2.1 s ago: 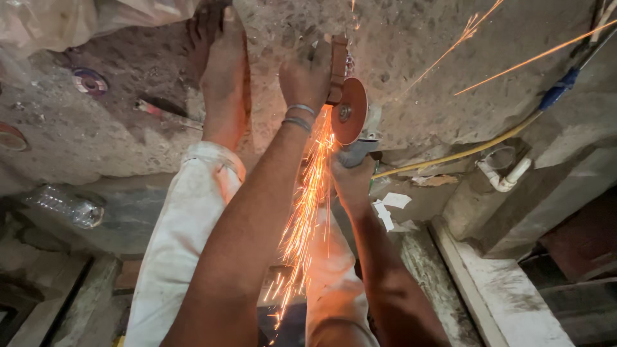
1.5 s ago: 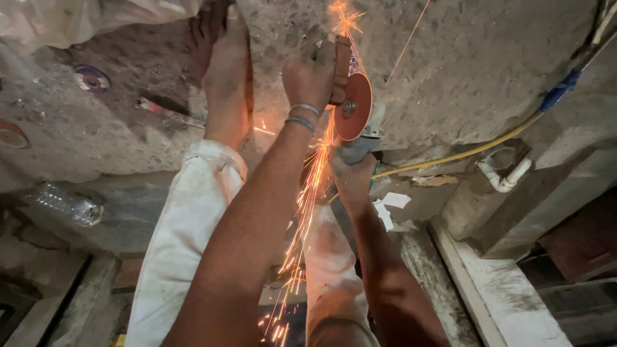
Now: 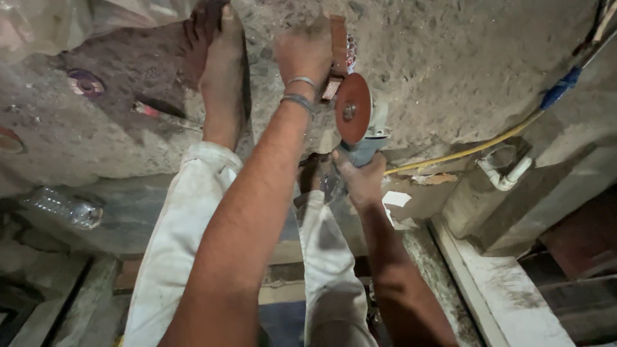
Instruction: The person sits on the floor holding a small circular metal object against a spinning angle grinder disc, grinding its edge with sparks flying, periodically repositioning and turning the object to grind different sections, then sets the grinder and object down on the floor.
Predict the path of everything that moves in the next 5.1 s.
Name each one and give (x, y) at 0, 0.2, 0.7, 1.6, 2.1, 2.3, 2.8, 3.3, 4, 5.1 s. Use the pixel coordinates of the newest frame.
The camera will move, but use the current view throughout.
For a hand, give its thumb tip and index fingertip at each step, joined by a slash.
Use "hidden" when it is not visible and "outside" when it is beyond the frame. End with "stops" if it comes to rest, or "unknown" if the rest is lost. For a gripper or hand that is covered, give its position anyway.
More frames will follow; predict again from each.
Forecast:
angle grinder with red disc: (359, 137) (357, 137) (356, 133) (355, 135) (356, 126) (357, 131) (368, 112) (362, 129) (365, 117) (373, 97)
rusty round motor stator: (335, 56) (336, 55) (337, 54) (343, 54) (346, 57) (348, 55) (343, 47) (338, 39) (344, 38) (351, 43)
left hand: (322, 18)/(315, 34) (323, 14)/(316, 31) (324, 15)/(319, 34) (332, 13)/(326, 35) (337, 17)/(330, 32) (339, 14)/(331, 31) (342, 9)/(346, 29) outside/(320, 0) outside/(321, 0) outside/(357, 19)
right hand: (337, 154)/(347, 150) (334, 154)/(341, 148) (331, 149)/(337, 146) (329, 150)/(336, 144) (332, 143)/(340, 134) (330, 145)/(340, 136) (342, 126)/(350, 117) (339, 144)/(347, 139) (340, 131)/(349, 127) (345, 117)/(358, 106)

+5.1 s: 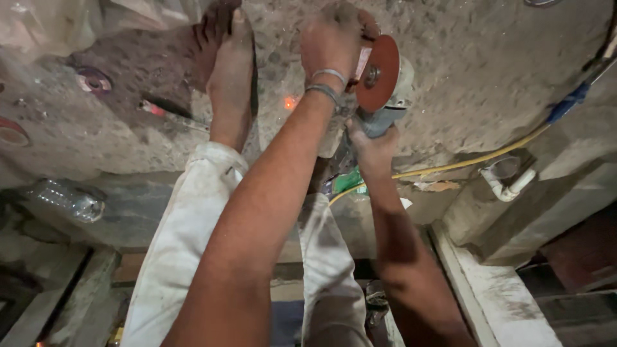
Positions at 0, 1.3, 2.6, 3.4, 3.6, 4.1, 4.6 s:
angle grinder with red disc: (380, 104) (388, 143) (380, 126) stops
rusty round motor stator: (360, 50) (337, 53) (363, 38) (368, 39) (368, 37) (369, 38) (365, 47)
left hand: (349, 6)/(367, 27) (328, 12)/(318, 19) (351, 2)/(340, 17) outside/(348, 20) outside/(348, 14) outside/(364, 17) (350, 5)/(346, 20)
right hand: (350, 123)/(364, 113) (363, 154)/(373, 143) (353, 143)/(361, 141) (357, 144)/(372, 133) (353, 141)/(363, 133) (355, 141)/(368, 131) (353, 142)/(361, 135)

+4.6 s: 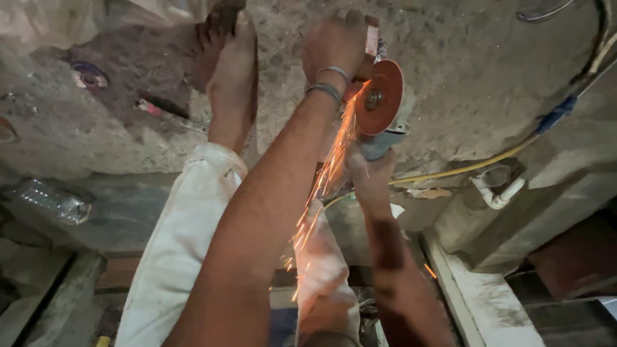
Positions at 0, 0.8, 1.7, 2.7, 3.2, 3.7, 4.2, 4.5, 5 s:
angle grinder with red disc: (381, 128) (378, 130) (378, 129) (383, 117) (404, 132) (388, 115) (389, 108) (390, 108) (394, 106)
rusty round motor stator: (364, 54) (360, 56) (361, 55) (362, 55) (357, 42) (357, 38) (359, 40) (362, 39) (365, 40)
left hand: (352, 12)/(346, 27) (351, 17)/(343, 36) (351, 17)/(344, 36) (354, 20)/(348, 37) outside/(341, 12) outside/(338, 7) outside outside/(344, 3) outside
right hand: (352, 146)/(359, 141) (349, 145)/(351, 148) (349, 144)/(354, 145) (357, 138)/(363, 136) (379, 139)/(389, 130) (361, 136)/(373, 127) (361, 129)/(374, 121) (365, 131)/(374, 120) (366, 125)/(381, 116)

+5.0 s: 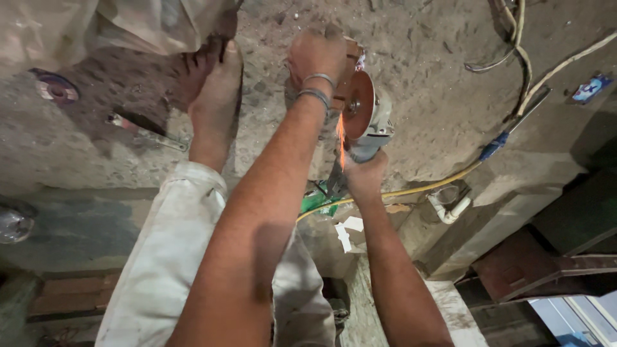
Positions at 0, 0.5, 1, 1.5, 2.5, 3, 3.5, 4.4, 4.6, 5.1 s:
angle grinder with red disc: (364, 133) (366, 132) (366, 130) (366, 131) (365, 123) (384, 153) (364, 146) (366, 134) stops
rusty round motor stator: (340, 72) (339, 71) (341, 73) (343, 72) (344, 68) (338, 68) (321, 64) (342, 66) stops
left hand: (331, 23)/(325, 34) (333, 28)/(323, 41) (332, 26)/(326, 40) (333, 26)/(325, 41) (334, 23)/(328, 40) (334, 47)/(334, 47) (309, 20)/(303, 37) (333, 25)/(327, 43) stops
right hand: (340, 149)/(353, 141) (340, 144)/(350, 142) (340, 150)/(350, 141) (338, 146)/(349, 140) (340, 140)/(356, 135) (361, 161)/(371, 150) (340, 162)/(347, 154) (338, 151)/(345, 146) (336, 155)/(346, 149) (340, 154)/(352, 146)

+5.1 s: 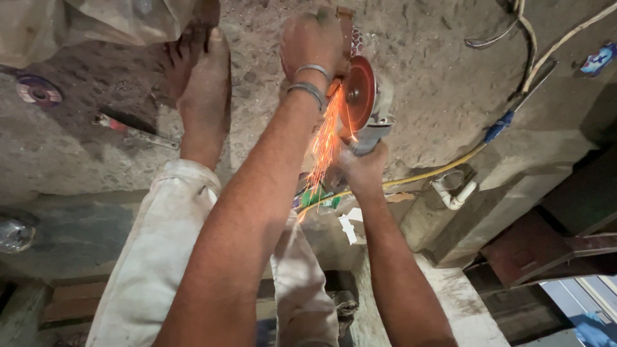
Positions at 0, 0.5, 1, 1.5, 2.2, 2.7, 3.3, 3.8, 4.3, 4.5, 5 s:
angle grinder with red disc: (365, 122) (374, 114) (362, 130) (356, 133) (359, 128) (361, 129) (361, 125) (363, 125) (361, 124) (361, 125) (382, 121)
rusty round motor stator: (338, 50) (344, 54) (345, 51) (339, 48) (341, 48) (340, 48) (341, 46) (343, 47) (346, 46) (345, 47) (348, 34)
left hand: (324, 6)/(319, 28) (339, 20)/(335, 39) (328, 9)/(324, 30) (327, 6)/(321, 28) (329, 7)/(323, 25) (329, 7)/(324, 23) (333, 1)/(327, 29) outside/(327, 29) (337, 11)/(333, 30) (335, 3)/(332, 28) (346, 3)/(333, 19)
right hand: (338, 143)/(350, 134) (348, 133)/(359, 126) (334, 150)/(341, 146) (332, 149)/(338, 147) (333, 146)/(339, 146) (334, 144)/(343, 144) (335, 146)/(342, 145) (335, 147)/(342, 141) (337, 147)/(341, 142) (335, 144)/(340, 142) (354, 136)/(361, 129)

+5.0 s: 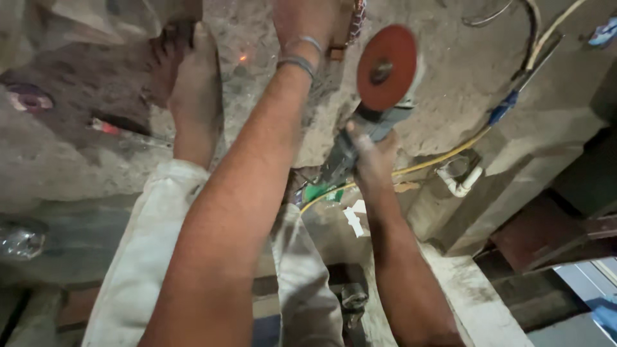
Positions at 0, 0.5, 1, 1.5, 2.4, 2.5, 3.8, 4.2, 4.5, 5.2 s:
angle grinder with red disc: (378, 109) (366, 104) (360, 103) (357, 102) (357, 99) (355, 99) (379, 137) (390, 145) (396, 135) (416, 111)
rusty round motor stator: (339, 21) (341, 22) (336, 17) (339, 14) (336, 11) (336, 11) (319, 5) stops
white ring of stator windings: hidden hidden (357, 12) (357, 11) (360, 13) (359, 13) (366, 51) stops
left hand: outside/(323, 6) outside outside outside outside outside unknown
right hand: (350, 127)/(358, 119) (342, 126)/(355, 118) (336, 125)/(348, 117) (333, 123)/(346, 115) (333, 123)/(344, 116) (333, 124)/(344, 117) (362, 149)/(362, 140) (373, 145)/(359, 144) (380, 137)/(366, 134) (383, 123)/(382, 124)

